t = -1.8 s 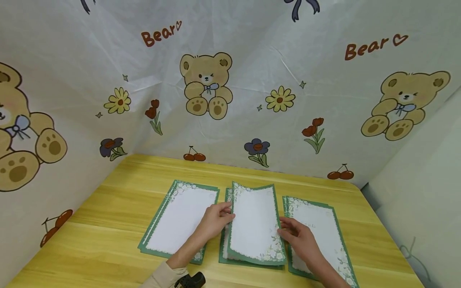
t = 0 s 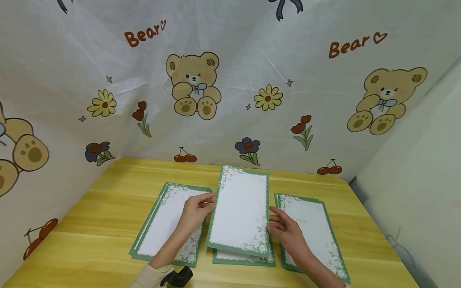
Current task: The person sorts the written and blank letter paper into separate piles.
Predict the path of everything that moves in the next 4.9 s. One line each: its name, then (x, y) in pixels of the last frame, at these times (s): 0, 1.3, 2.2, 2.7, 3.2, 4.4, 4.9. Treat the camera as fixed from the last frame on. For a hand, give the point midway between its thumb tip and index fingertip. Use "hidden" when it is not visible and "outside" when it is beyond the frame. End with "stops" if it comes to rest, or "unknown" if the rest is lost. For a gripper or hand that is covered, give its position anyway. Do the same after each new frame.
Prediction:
blank green-bordered letter paper: (241, 209) (193, 211) (185, 219) stops
left hand: (218, 201) (172, 202) (169, 206) (166, 203) (188, 204) (223, 232) (222, 231)
right hand: (271, 217) (222, 217) (213, 220) (218, 219) (239, 213) (274, 227) (273, 230)

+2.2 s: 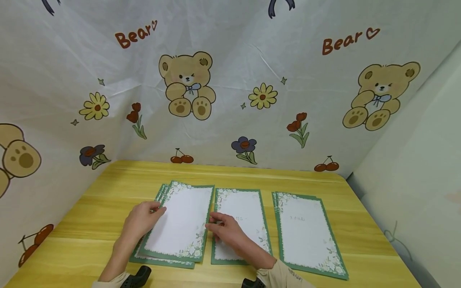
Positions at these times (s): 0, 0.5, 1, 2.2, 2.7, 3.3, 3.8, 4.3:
written green-bordered letter paper: (241, 225) (241, 225) (241, 225) (241, 225) (241, 225) (241, 225) (245, 222) (243, 214)
left hand: (165, 208) (162, 205) (184, 205) (220, 232) (220, 231) (222, 233) (225, 220) (223, 212)
right hand: (210, 221) (215, 220) (236, 213) (271, 226) (270, 229) (268, 229) (269, 225) (270, 216)

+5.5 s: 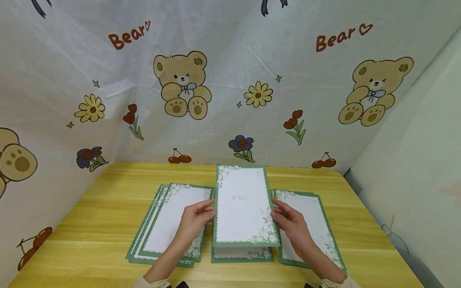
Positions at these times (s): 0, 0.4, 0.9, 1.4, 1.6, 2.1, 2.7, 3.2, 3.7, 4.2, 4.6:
written green-bordered letter paper: (244, 204) (252, 205) (275, 211) (305, 219) (310, 223) (308, 227) (305, 230) stops
left hand: (218, 207) (227, 208) (251, 211) (282, 219) (289, 222) (288, 225) (280, 233) (283, 232) (253, 220) (232, 221) (226, 226)
right hand: (275, 206) (284, 208) (308, 215) (340, 225) (346, 229) (341, 232) (336, 235) (334, 228) (307, 218) (280, 216) (268, 226)

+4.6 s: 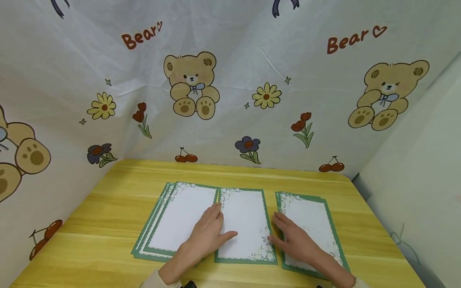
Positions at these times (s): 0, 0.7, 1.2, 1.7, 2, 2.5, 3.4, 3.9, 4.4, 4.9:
blank green-bordered letter paper: (244, 224) (244, 224) (244, 224) (245, 222) (246, 221) (248, 220) (246, 207) (245, 203) (227, 202) (201, 211)
left hand: (231, 226) (225, 238) (226, 238) (228, 219) (229, 215) (228, 216) (222, 206) (221, 204) (203, 203) (178, 209)
right hand: (272, 228) (271, 232) (271, 233) (271, 230) (273, 225) (277, 224) (278, 213) (277, 211) (257, 208) (230, 214)

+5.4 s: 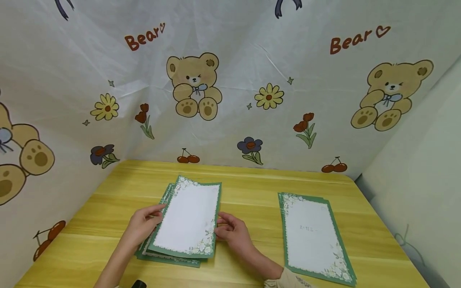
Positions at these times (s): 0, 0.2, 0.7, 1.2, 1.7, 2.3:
left hand: (166, 213) (165, 215) (162, 218) (163, 222) (158, 214) (154, 213)
right hand: (219, 223) (216, 226) (214, 228) (214, 228) (226, 218) (222, 220)

